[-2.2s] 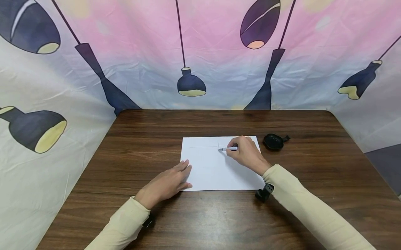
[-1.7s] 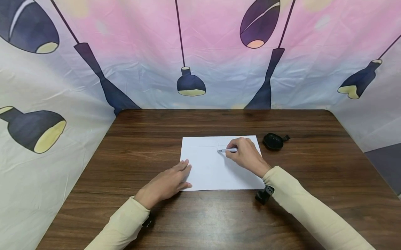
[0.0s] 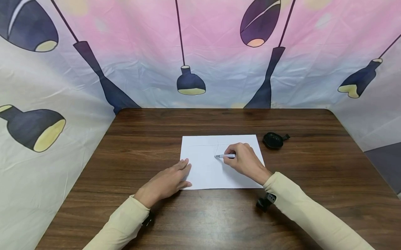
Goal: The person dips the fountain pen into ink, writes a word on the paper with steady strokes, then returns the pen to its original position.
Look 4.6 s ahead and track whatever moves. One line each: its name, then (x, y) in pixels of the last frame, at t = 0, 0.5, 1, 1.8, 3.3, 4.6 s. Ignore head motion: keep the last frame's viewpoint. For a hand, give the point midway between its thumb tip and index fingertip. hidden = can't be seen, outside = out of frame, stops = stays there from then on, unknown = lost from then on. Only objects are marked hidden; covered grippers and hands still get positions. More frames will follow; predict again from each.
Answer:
white fountain pen: (227, 156) (226, 157) (226, 159) (224, 162) (221, 168) (219, 174)
right hand: (220, 159) (218, 160) (218, 162) (216, 165) (213, 171) (211, 177)

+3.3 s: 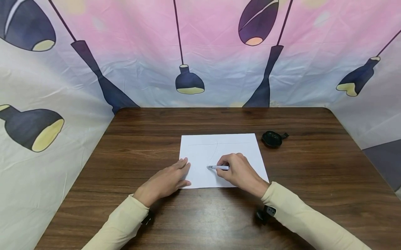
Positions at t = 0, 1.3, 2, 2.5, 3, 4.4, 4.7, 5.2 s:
white fountain pen: (220, 167) (218, 173) (220, 162) (225, 151) (228, 143) (229, 143) stops
right hand: (212, 170) (210, 176) (212, 164) (217, 153) (221, 145) (222, 145) (222, 146) (224, 148)

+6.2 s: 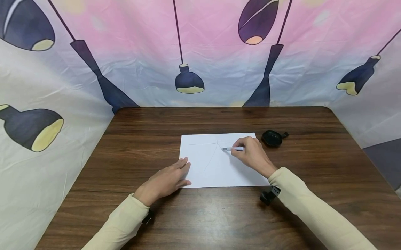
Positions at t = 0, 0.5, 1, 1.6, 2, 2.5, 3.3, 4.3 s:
white fountain pen: (235, 149) (236, 150) (238, 152) (241, 154) (243, 156) (245, 158) (251, 162) (258, 167)
right hand: (227, 151) (229, 153) (231, 155) (235, 157) (237, 159) (240, 161) (245, 165) (253, 169)

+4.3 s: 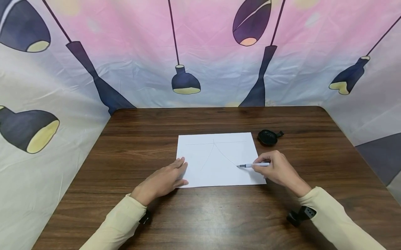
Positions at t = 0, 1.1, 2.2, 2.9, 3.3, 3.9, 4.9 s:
white fountain pen: (254, 165) (259, 168) (265, 147) (279, 135) (287, 134) (288, 135) (283, 138)
right hand: (249, 167) (254, 170) (259, 150) (274, 135) (283, 133) (284, 135) (282, 141)

